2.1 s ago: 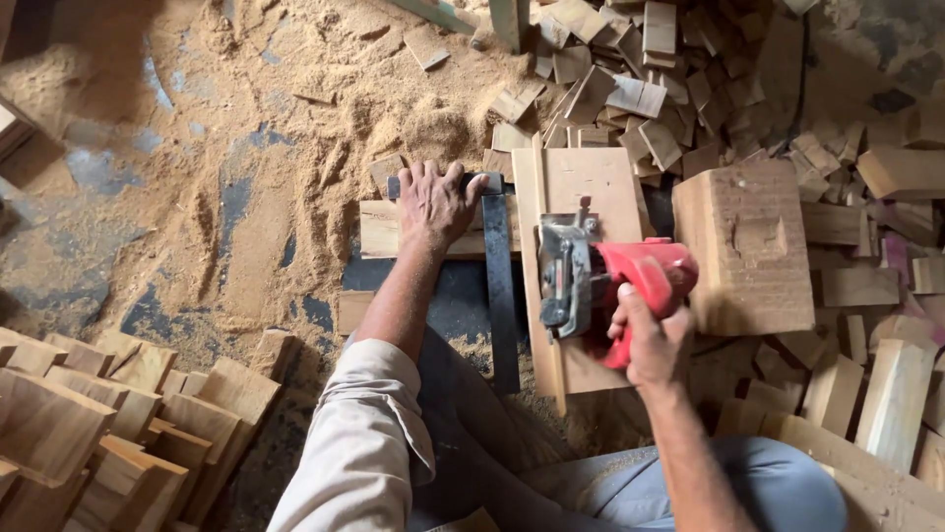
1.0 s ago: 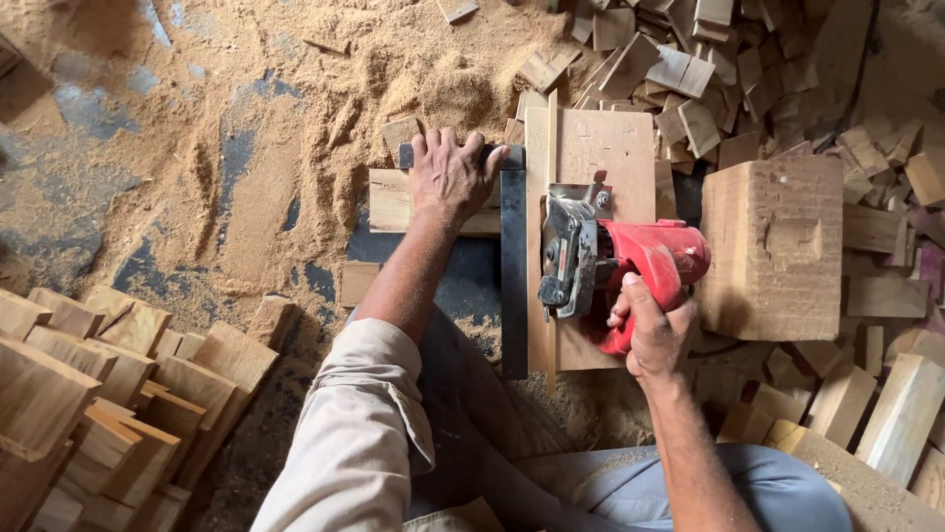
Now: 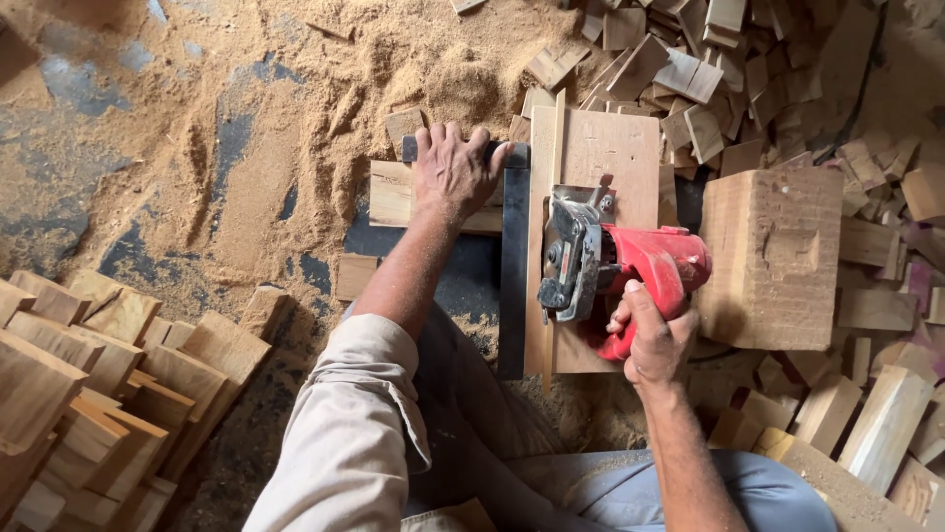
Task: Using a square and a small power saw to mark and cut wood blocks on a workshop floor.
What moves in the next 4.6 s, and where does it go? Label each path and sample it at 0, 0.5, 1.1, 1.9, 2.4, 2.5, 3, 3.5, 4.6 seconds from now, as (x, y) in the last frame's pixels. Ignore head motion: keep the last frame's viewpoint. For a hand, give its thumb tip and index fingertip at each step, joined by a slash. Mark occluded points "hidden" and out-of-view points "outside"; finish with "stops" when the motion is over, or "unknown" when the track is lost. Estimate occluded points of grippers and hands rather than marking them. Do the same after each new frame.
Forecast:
red power saw with wooden guide base: (613, 257) (614, 252) (611, 243) (608, 219) (606, 204) (606, 200) (604, 183) (643, 173) (782, 239)
short pale wooden board: (437, 198) (437, 199) (437, 201) (433, 199) (431, 195) (430, 194) (430, 195) (434, 188) (468, 182)
right hand: (634, 284)/(630, 295) (636, 278)/(634, 281) (637, 266)/(632, 268) (636, 236)/(631, 240) (634, 215)/(629, 224) (635, 212)/(629, 221) (635, 185)/(630, 199) (688, 165)/(682, 175) (692, 242)/(753, 187)

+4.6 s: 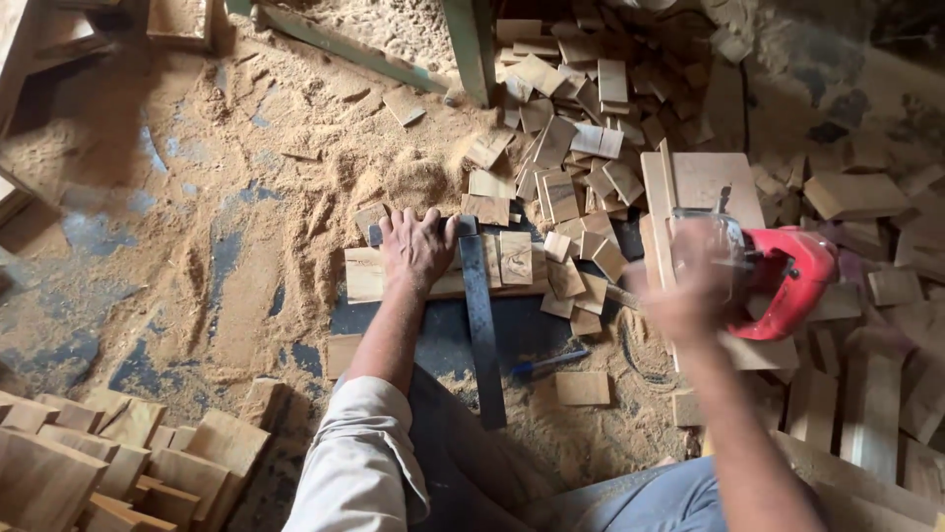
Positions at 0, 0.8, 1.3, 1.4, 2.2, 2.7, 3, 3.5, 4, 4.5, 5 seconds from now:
dark metal try square: (477, 293) (480, 274) (553, 198) (583, 180) (557, 177) (564, 206) (560, 233) (548, 235) (575, 255) stops
short pale wooden board: (421, 267) (418, 254) (439, 226) (438, 230) outside outside outside outside stops
left hand: (457, 219)/(434, 223) (449, 202)/(429, 202) (463, 236)/(453, 195) (467, 261)/(449, 200) outside outside outside outside (221, 209)/(194, 199) (167, 175)/(115, 180) (302, 287)/(277, 270)
right hand: (621, 280)/(654, 224) (515, 296)/(533, 270) (551, 267)/(551, 273) (555, 246)/(566, 250) (531, 233)/(534, 241) (544, 262)/(548, 259) (536, 296)/(541, 298) (516, 333)/(542, 304) (464, 362)/(463, 293) (461, 356)/(453, 293) (461, 380)/(455, 312)

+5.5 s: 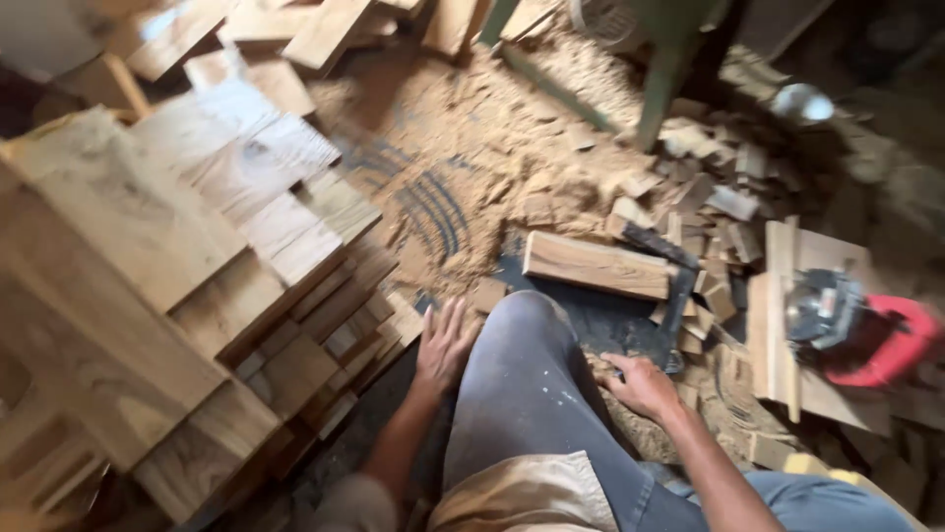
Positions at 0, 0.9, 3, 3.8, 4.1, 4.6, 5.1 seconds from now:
brown wooden plank: (328, 28) (328, 28) (328, 28) (355, 32) (412, 124) (446, 146) (446, 146)
left hand: (471, 334)/(471, 315) (417, 411)/(400, 385) unknown
right hand: (601, 377)/(603, 353) (733, 267)/(735, 229) (523, 158)/(519, 137) (525, 170)/(521, 146) stops

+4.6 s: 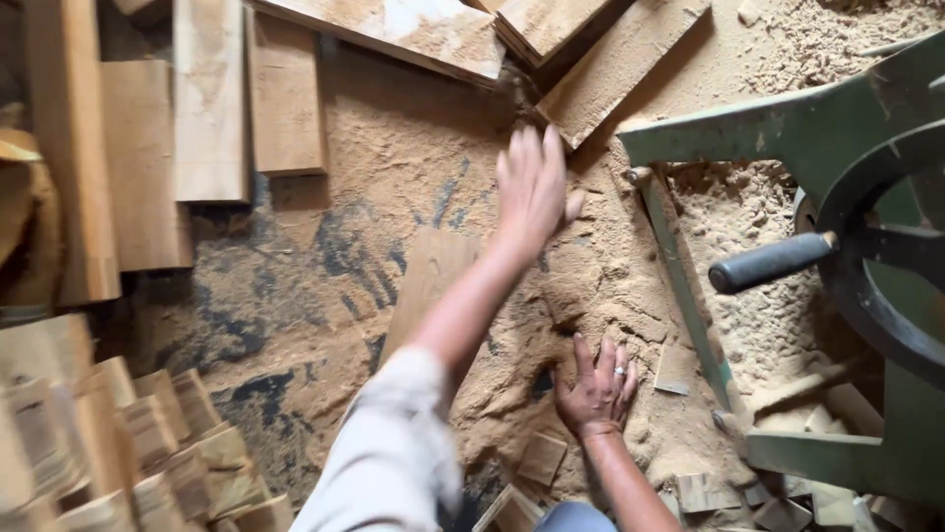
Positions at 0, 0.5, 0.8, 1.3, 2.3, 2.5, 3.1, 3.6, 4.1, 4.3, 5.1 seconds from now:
wooden plank with white edges: (623, 62) (584, 115) (418, 296) (398, 355) (312, 362) (368, 342) (369, 256) stops
short tan wooden plank: (288, 92) (288, 92) (288, 92) (288, 92) (288, 92) (288, 92) (287, 96) (277, 230) (364, 376) (350, 397) (350, 397)
whitish wooden plank: (211, 96) (211, 96) (211, 96) (211, 96) (211, 96) (211, 96) (211, 96) (211, 96) (211, 96) (211, 96) (247, 192)
left hand: (579, 197)/(539, 134) (543, 181)/(540, 184) (415, 425)/(383, 371) (383, 484)/(353, 441) (381, 395)/(289, 388) (403, 393)/(328, 370) (343, 155)/(272, 123) (298, 316)/(301, 286) (389, 449)/(311, 390) (292, 261)/(227, 243) (302, 229)/(250, 222)
right hand: (557, 368)/(579, 334) (550, 373)/(574, 338) (546, 376)/(571, 341) (545, 380)/(566, 344) (547, 374)/(567, 341) (546, 375)/(566, 341) (547, 381)/(568, 345) (533, 388)/(552, 351) (535, 381)/(553, 346) (536, 382)/(555, 347) (534, 389)/(554, 354)

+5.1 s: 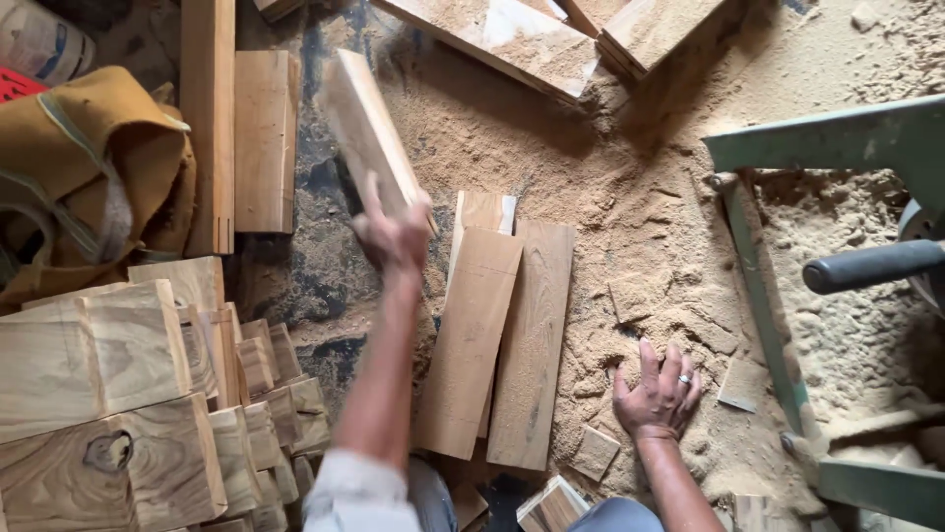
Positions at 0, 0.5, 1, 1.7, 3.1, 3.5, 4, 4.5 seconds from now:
whitish wooden plank: (375, 152) (537, 350) (531, 361) stops
wide light brown wooden plank: (264, 140) (264, 140) (264, 140) (326, 100) (484, 357) (471, 349) (465, 325) (465, 325)
left hand: (416, 191)/(372, 180) (540, 439)/(505, 381) (373, 258)/(339, 257) (383, 158)/(305, 159) (539, 429)/(567, 386) (516, 379)/(480, 310) (381, 251)/(362, 248) (244, 242)/(215, 255)
right hand: (618, 370)/(644, 338) (611, 365)/(628, 334) (613, 366)/(633, 338) (625, 389)/(649, 356) (619, 382)/(642, 349) stops

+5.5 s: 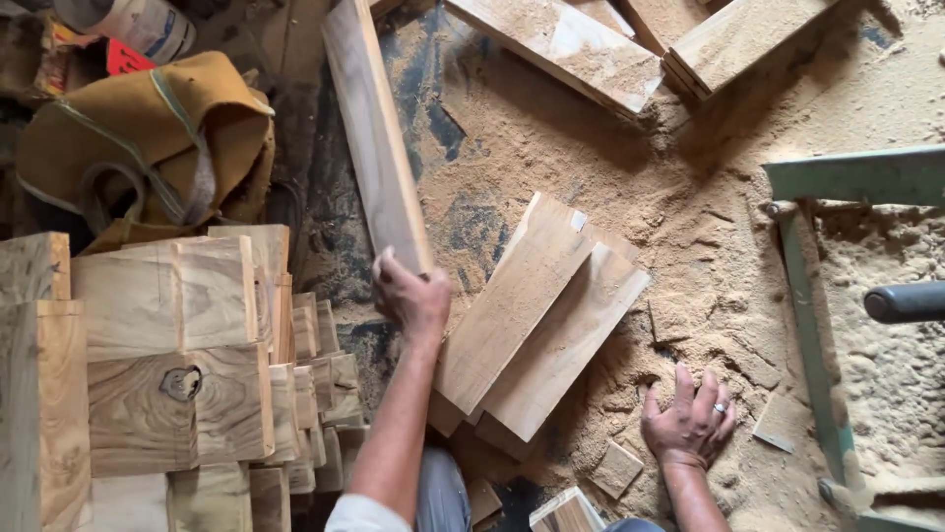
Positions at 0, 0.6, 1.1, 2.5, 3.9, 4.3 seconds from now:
long wooden plank: (380, 148) (396, 166) (600, 349) (571, 350) stops
wide dusty plank with white patch: (558, 44) (558, 44) (558, 44) (558, 44) (559, 87) (586, 256)
left hand: (428, 266)/(392, 248) (432, 211)/(387, 193) (570, 453)/(550, 380) (599, 158)/(600, 106) (555, 71)/(591, 15) (615, 219)/(608, 214)
right hand: (653, 391)/(684, 363) (645, 403)/(677, 376) (653, 396)/(682, 378) (658, 396)/(688, 369) (654, 411)/(686, 387) (653, 414)/(683, 389)

